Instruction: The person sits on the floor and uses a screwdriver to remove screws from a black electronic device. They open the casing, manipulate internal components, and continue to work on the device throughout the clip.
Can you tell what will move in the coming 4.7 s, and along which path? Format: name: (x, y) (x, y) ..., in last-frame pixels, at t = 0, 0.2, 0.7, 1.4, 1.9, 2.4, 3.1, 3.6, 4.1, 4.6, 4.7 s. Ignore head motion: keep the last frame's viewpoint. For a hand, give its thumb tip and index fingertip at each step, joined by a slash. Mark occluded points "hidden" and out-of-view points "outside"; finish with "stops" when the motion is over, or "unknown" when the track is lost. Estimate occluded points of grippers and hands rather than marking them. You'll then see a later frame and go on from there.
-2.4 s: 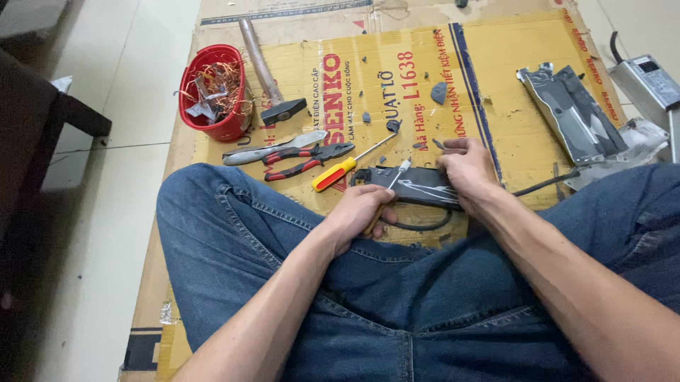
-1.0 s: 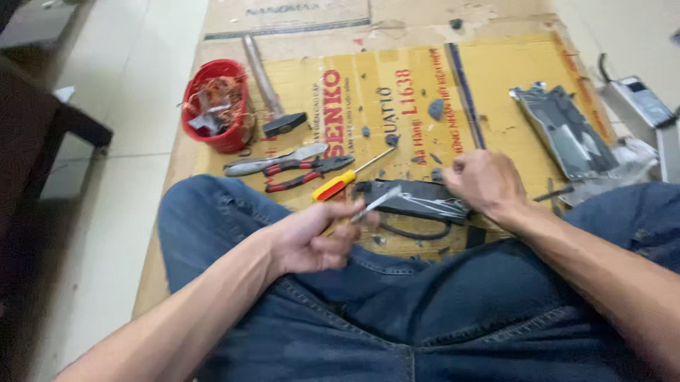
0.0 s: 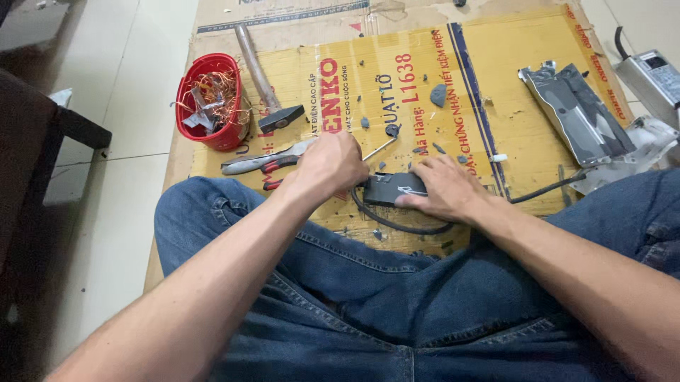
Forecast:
flat screwdriver with amber handle: hidden hidden (355, 153) (371, 170) (388, 195) (387, 201) (382, 198) (385, 200) (384, 203) (389, 207) (394, 212)
small white plastic piece: hidden hidden hidden (405, 150) (414, 174) (414, 178) (409, 169) (412, 175) (412, 178) (417, 185) hidden
gray chunk of potting compound: hidden hidden hidden hidden hidden hidden hidden hidden (476, 126) (359, 86) (359, 86)
left hand: (364, 165)/(358, 169) (371, 157)/(363, 155) (370, 141)/(356, 131) (371, 163)/(367, 179) (391, 197)/(383, 211) (386, 215)/(376, 205) (389, 205)/(376, 207) (388, 207)/(376, 211) (388, 208)/(375, 213) (391, 209)/(384, 217) (394, 212)/(387, 221)
right hand: (398, 202)/(412, 174) (406, 211)/(410, 174) (414, 210)/(413, 176) (376, 177)/(398, 162) (398, 177)/(405, 195) (405, 186)/(406, 192) (418, 182)/(415, 181) (498, 149)/(494, 153) (466, 141)/(465, 129) (446, 159)/(442, 150) (421, 201)/(411, 179)

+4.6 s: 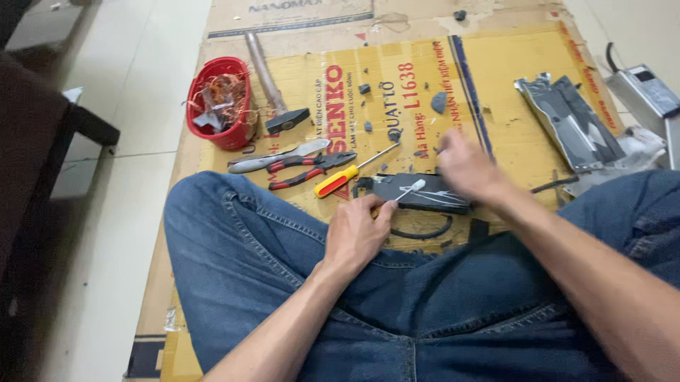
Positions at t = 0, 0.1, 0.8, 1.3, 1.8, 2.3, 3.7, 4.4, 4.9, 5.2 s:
flat screwdriver with amber handle: (391, 203) (396, 208) (363, 186) (355, 169) (355, 184) (375, 189) (376, 190) (378, 183) (379, 178) (377, 184)
small white plastic piece: hidden hidden hidden (547, 138) (562, 135) stops
small white plastic piece: (418, 185) hidden hidden hidden hidden (590, 136) stops
left hand: (393, 204)/(387, 213) (396, 207)/(389, 217) (363, 187)/(360, 194) (354, 164)/(349, 182) (360, 185)/(356, 194) (365, 196)/(363, 197) (378, 206)/(383, 196) (387, 184)/(387, 189) (377, 184)/(382, 178) (371, 196)/(370, 197)
right hand: (446, 160)/(442, 151) (422, 199)/(412, 178) (451, 152)/(461, 182) (562, 141)/(564, 130) (435, 150)/(448, 143) (394, 200)/(403, 169) stops

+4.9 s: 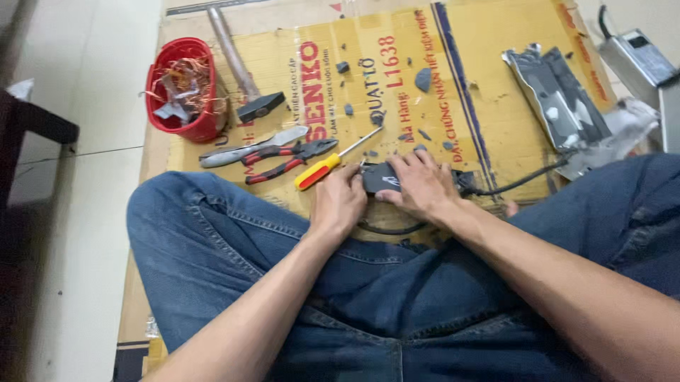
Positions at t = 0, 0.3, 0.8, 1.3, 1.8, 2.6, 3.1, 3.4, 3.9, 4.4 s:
flat screwdriver with amber handle: (358, 172) (357, 178) (354, 182) (351, 186) (350, 183) (348, 178) (351, 181) (352, 182) (355, 185) hidden
left hand: (357, 178)/(362, 171) (350, 193)/(350, 193) (359, 183)/(358, 181) (349, 199)/(358, 195) (348, 174)/(345, 178) (352, 182)/(356, 179) (344, 173)/(344, 181) (347, 189)/(350, 196) (353, 192)/(359, 191) (339, 194)/(348, 197)
right hand: (378, 194)/(385, 163) (377, 194)/(386, 164) (375, 192)/(386, 165) (371, 154)/(378, 152) (374, 193)/(388, 164) (375, 192)/(389, 164) (374, 193)/(386, 164) (375, 191)/(386, 165) (376, 189)/(389, 162) (359, 175)/(358, 166)

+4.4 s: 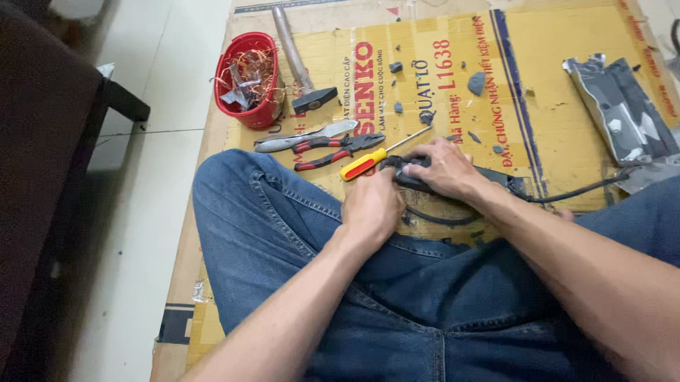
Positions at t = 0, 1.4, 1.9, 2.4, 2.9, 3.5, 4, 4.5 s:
left hand: (387, 181)/(394, 186) (395, 179)/(396, 180) (411, 190)/(406, 195) (400, 179)/(402, 176) (403, 186)/(411, 187) (410, 167)/(408, 173) (423, 183)/(417, 188) (417, 180)/(418, 179)
right hand: (403, 168)/(402, 160) (416, 184)/(431, 160) (417, 185)/(435, 160) (413, 179)/(424, 152) (430, 150)/(440, 142) (425, 185)/(442, 160) (425, 184)/(441, 162) (422, 179)/(436, 156)

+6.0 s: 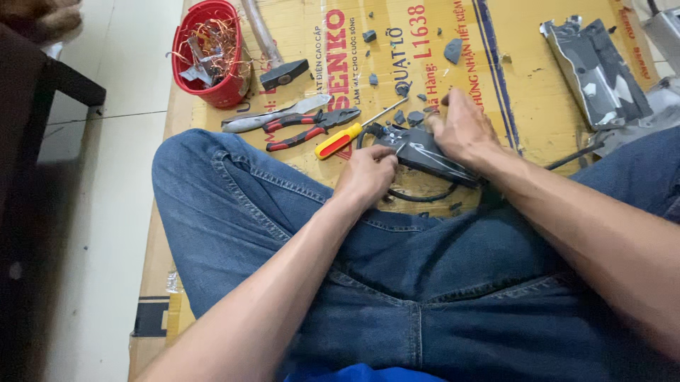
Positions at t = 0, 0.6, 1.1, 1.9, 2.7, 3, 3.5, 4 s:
flat screwdriver with amber handle: (394, 154) hidden hidden (382, 148) (383, 149) (383, 149) (377, 145) (372, 141)
left hand: (396, 160)/(401, 154) (385, 154)/(387, 152) (398, 143)/(393, 150) (376, 149)/(384, 151) (384, 140)/(387, 150) (376, 171)/(383, 169) (384, 157)/(391, 156) (369, 149)/(374, 153)
right hand: (431, 124)/(443, 114) (407, 160)/(426, 128) (411, 159)/(424, 136) (405, 143)/(407, 130) (408, 134)/(415, 122) (409, 138)/(412, 128) (410, 143)/(413, 126) (390, 146)/(406, 120)

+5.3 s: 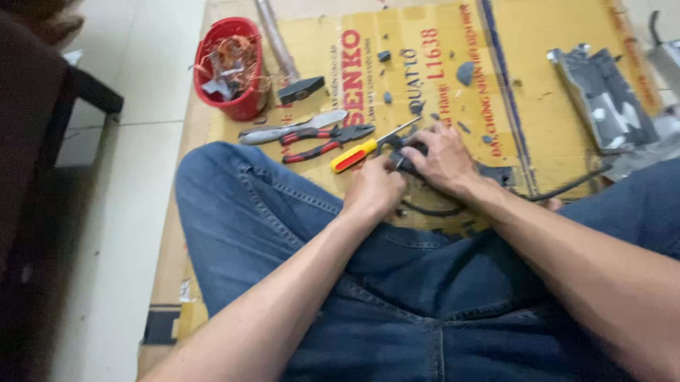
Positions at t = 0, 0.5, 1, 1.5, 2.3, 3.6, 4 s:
black electronic device with cables: (436, 168) (431, 168) (442, 164) (439, 161) (440, 177) (444, 180) (450, 175)
flat screwdriver with amber handle: (396, 167) (389, 159) (393, 159) (395, 159) (395, 164) (417, 166) hidden
left hand: (397, 173)/(398, 170) (386, 176)/(390, 172) (402, 161)/(402, 165) (395, 166)/(398, 165) (388, 177)/(381, 175) (411, 171)/(417, 170) (422, 172)/(422, 174)
right hand: (406, 153)/(410, 144) (419, 125)/(425, 134) (413, 173)/(431, 145) (414, 168)/(435, 142) (407, 186)/(419, 156) (431, 154)/(441, 157) (427, 178)/(442, 157)

